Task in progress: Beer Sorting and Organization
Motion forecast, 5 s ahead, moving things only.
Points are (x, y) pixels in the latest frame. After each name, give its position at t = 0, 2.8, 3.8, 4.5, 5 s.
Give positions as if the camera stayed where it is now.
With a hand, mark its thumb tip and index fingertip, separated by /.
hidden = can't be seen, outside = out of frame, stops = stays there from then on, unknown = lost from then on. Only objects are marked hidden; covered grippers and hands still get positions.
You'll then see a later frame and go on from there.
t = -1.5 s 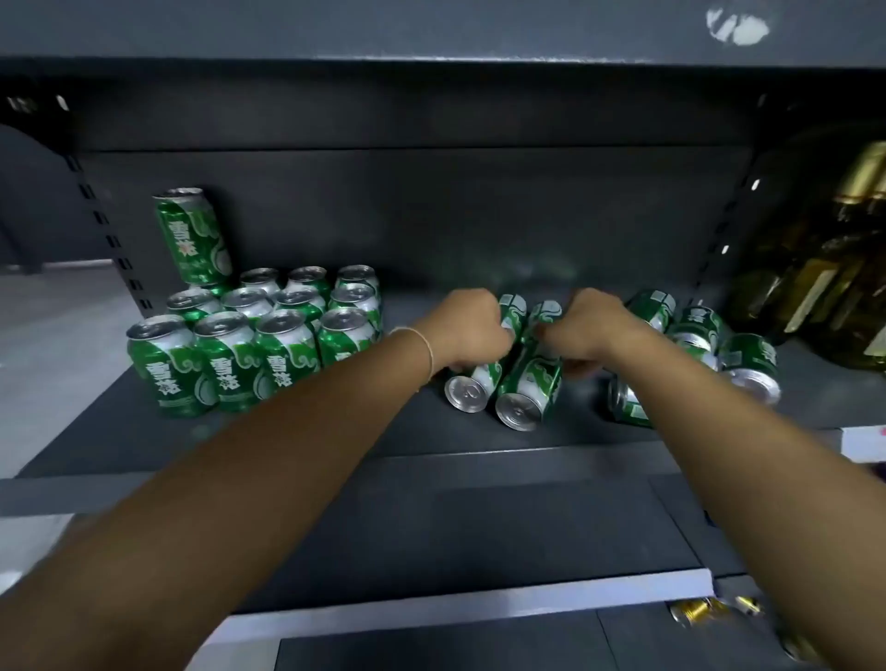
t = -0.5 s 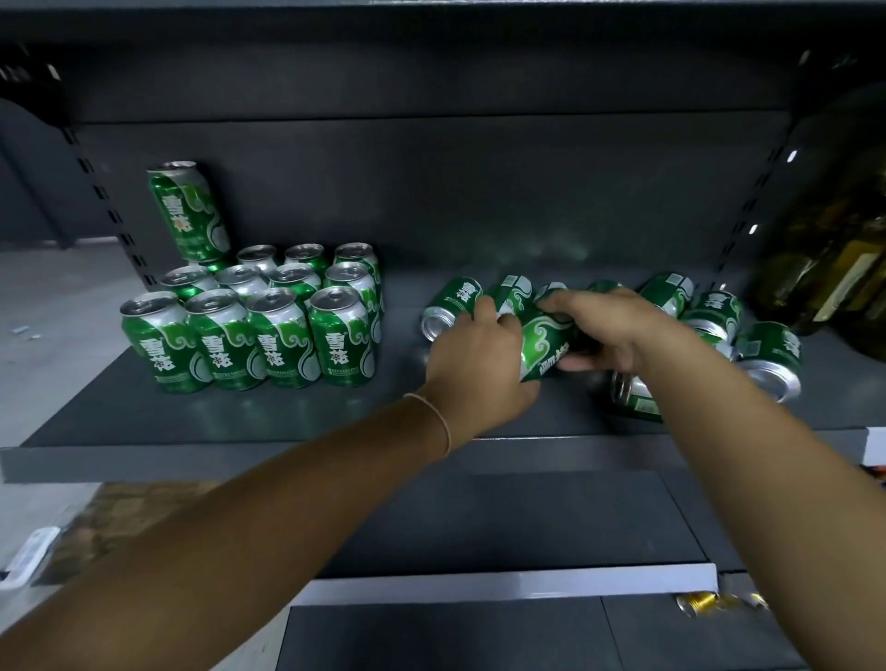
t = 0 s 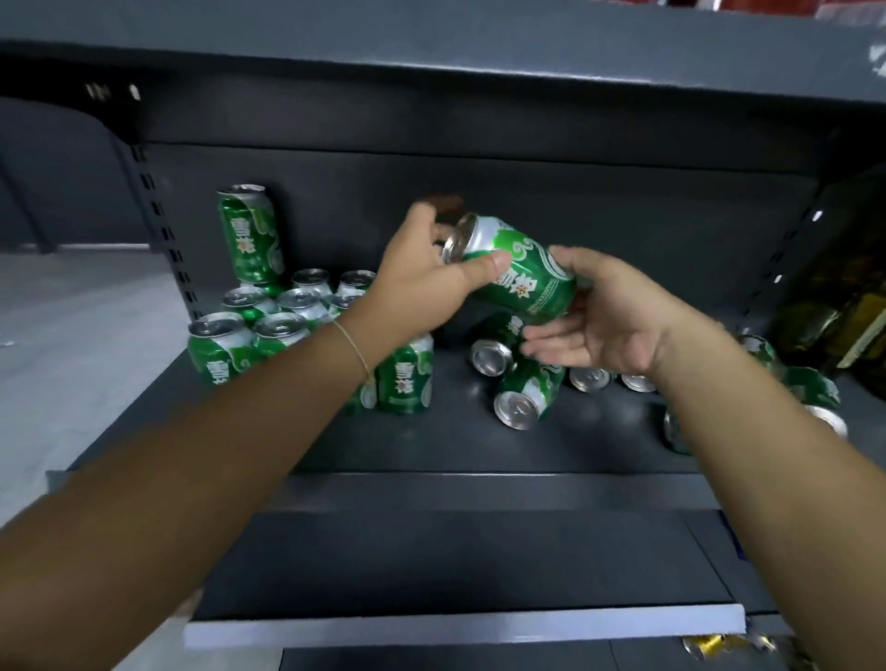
green beer can: (509, 268) (303, 233) stops
green beer can: (527, 392) (527, 392) (531, 378) (516, 320) (474, 272)
left hand: (508, 262)/(464, 216) (279, 250)/(298, 234) (563, 402)/(520, 381) (541, 295)/(497, 302) (492, 234)/(457, 218)
right hand: (542, 259)/(523, 301) (371, 228)/(391, 215) (546, 347)/(565, 362) (550, 352)/(533, 312) (465, 296)/(474, 252)

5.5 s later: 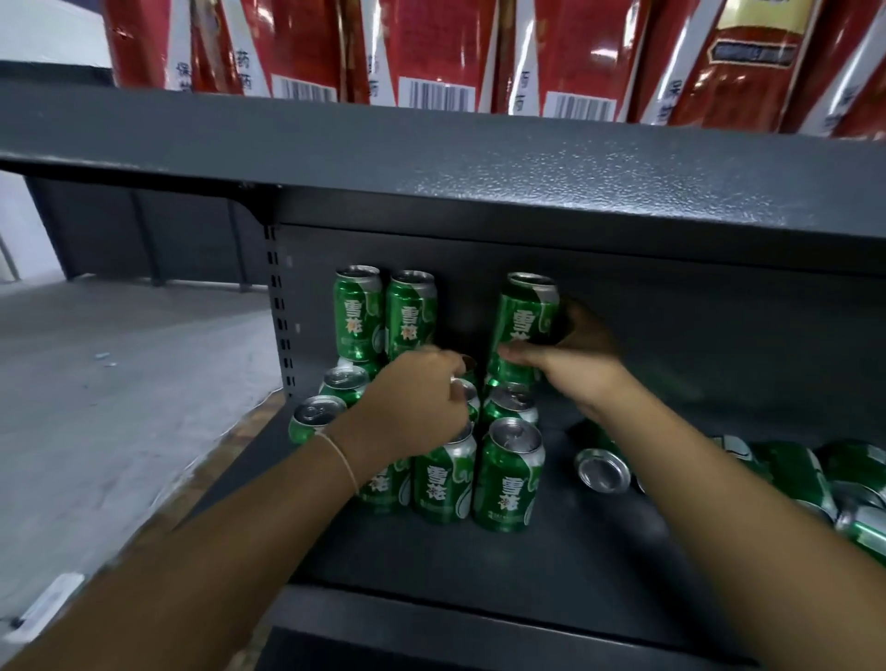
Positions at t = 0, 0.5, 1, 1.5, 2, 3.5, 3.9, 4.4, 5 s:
green beer can: (523, 329) (469, 320) (462, 323) stops
green beer can: (602, 461) (602, 461) (602, 461) (602, 461) (602, 461) (592, 444) (597, 441) (602, 444) (546, 331)
left hand: (454, 382)/(460, 372) (453, 409)/(438, 405) (451, 415)/(445, 395) (450, 415)/(443, 397) (459, 407)/(448, 393) (581, 433)/(566, 432) (575, 436)/(559, 440) (571, 425)/(557, 426) (545, 417)/(515, 412)
right hand: (498, 355)/(522, 316) (447, 340)/(479, 308) (440, 341)/(479, 308) (436, 344)/(479, 308) (542, 343)/(564, 328) (585, 473)/(580, 413) (578, 456)/(607, 383) (586, 469)/(607, 402) (518, 347)/(553, 307)

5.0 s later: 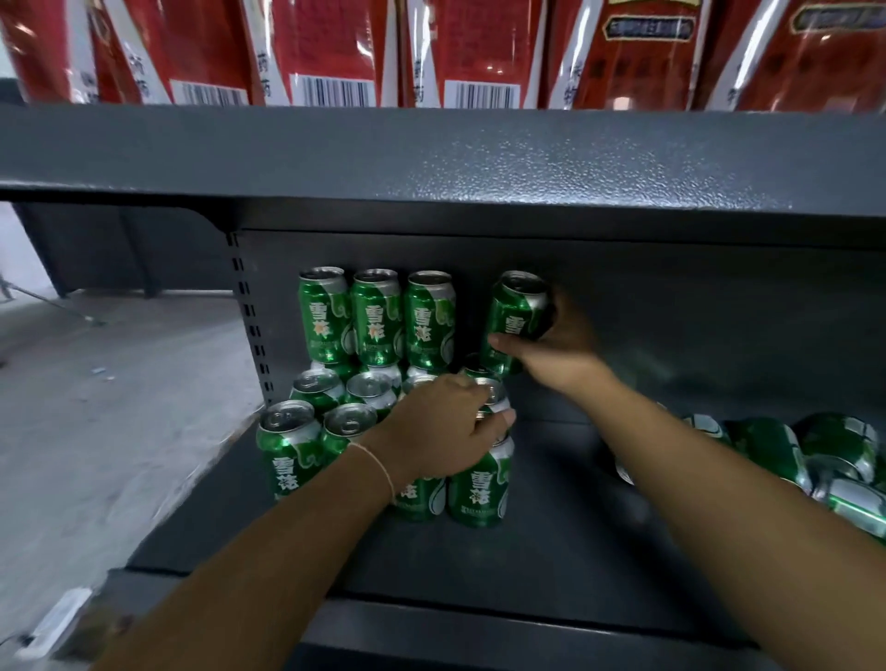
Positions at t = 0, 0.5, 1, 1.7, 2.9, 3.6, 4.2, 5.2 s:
green beer can: (515, 322) (492, 320) stops
green beer can: (649, 436) (649, 436) (649, 436) (649, 436) (617, 446) (613, 418) (519, 358) (308, 339)
left hand: (511, 410)/(486, 405) (509, 424)/(476, 417) (509, 423)/(474, 420) (512, 425)/(486, 409) (601, 470)/(578, 469) (591, 454)/(568, 444) (441, 405)/(435, 399) (295, 432)/(287, 433)
right hand: (487, 340)/(522, 298) (468, 332)/(502, 292) (464, 331)/(501, 292) (543, 353)/(568, 330) (592, 422)/(597, 410) (595, 447)/(582, 395) (487, 334)/(517, 311) (260, 309)/(359, 286)

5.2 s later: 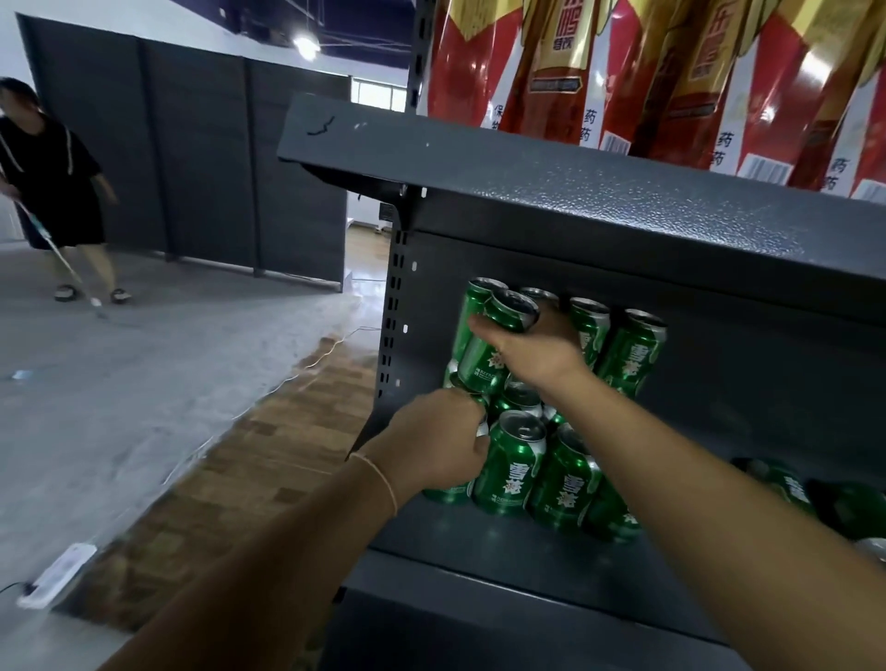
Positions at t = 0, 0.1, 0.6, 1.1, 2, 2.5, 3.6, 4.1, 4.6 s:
green beer can: (494, 346) (492, 344) (479, 345) stops
green beer can: (819, 515) (819, 515) (819, 515) (819, 515) (819, 515) (819, 515) (838, 461) (793, 411) (681, 379)
left hand: (486, 430)/(468, 430) (486, 429)/(468, 430) (481, 424)/(462, 436) (480, 426)/(466, 433) (589, 419)/(581, 404) (762, 466)/(752, 440) (769, 474)/(763, 449) (746, 444)/(686, 418) (681, 429)/(622, 390)
right hand: (465, 312)/(528, 302) (464, 312)/(522, 301) (448, 318)/(494, 315) (447, 319)/(500, 301) (634, 341)/(628, 356) (797, 441)/(802, 454) (820, 437)/(839, 423) (781, 375)/(801, 353) (665, 344)/(657, 329)

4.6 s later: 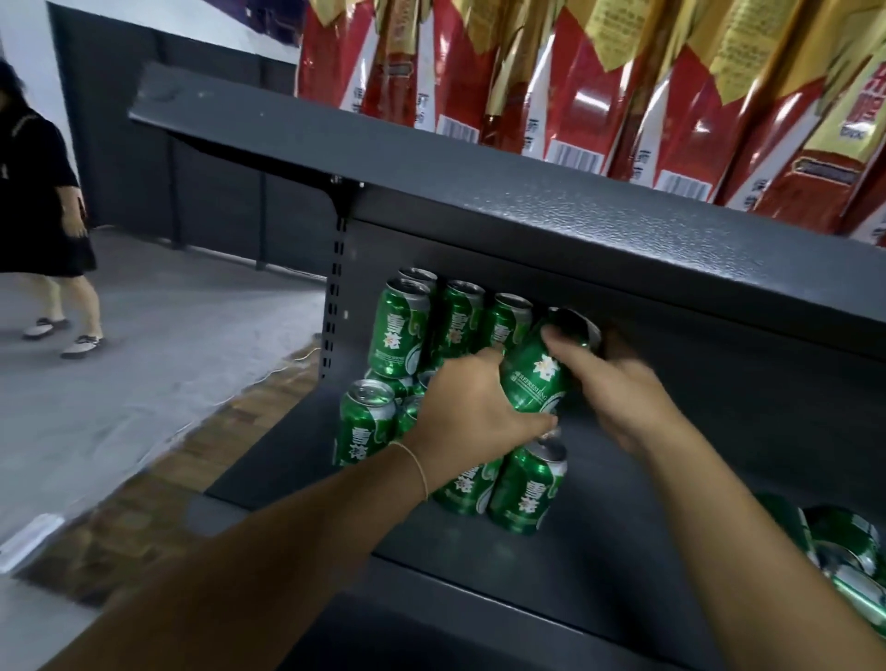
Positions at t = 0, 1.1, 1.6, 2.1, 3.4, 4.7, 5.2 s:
green beer can: (545, 364) (450, 337) (445, 343) (445, 343) hidden (451, 340) (451, 340)
green beer can: hidden hidden hidden hidden outside (738, 465) (651, 407)
left hand: (557, 416)/(513, 378) (424, 427)/(424, 423) (424, 427)/(424, 425) (435, 417)/(418, 422) (792, 569)/(787, 531) (713, 545)/(691, 424) (666, 418)/(615, 373)
right hand: (541, 332)/(556, 322) (444, 322)/(491, 293) (442, 331)/(484, 295) (459, 326)/(497, 301) (851, 623)/(829, 573) (726, 434)/(716, 430) (662, 373)/(619, 396)

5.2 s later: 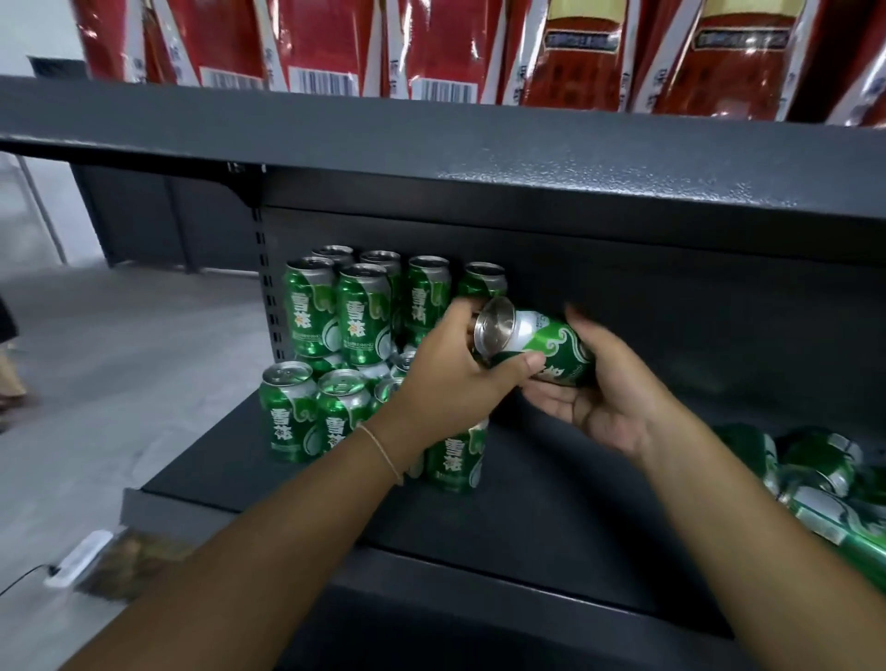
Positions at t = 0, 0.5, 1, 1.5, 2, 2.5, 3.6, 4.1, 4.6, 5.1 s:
green beer can: (534, 344) (462, 323) (442, 306) (414, 319) (410, 320) (410, 321) (420, 321) stops
green beer can: (748, 454) (748, 454) (748, 454) (748, 454) (748, 454) (748, 454) (741, 466) (698, 441) (687, 429) (670, 410)
left hand: (541, 352)/(503, 315) (481, 298)/(462, 278) (370, 330)/(399, 327) (346, 408)/(385, 397) (353, 406)/(401, 372) (366, 401)/(395, 394) (637, 484)/(638, 472) (618, 485)/(610, 474) (613, 467)/(616, 444) (700, 474)/(661, 411)
right hand: (557, 308)/(528, 341) (458, 362)/(471, 327) (430, 330)/(451, 308) (392, 335)/(447, 314) (382, 333)/(449, 318) (409, 336)/(452, 309) (741, 463)/(780, 464) (670, 455)/(716, 441) (686, 433)/(718, 396) (715, 375)/(711, 327)

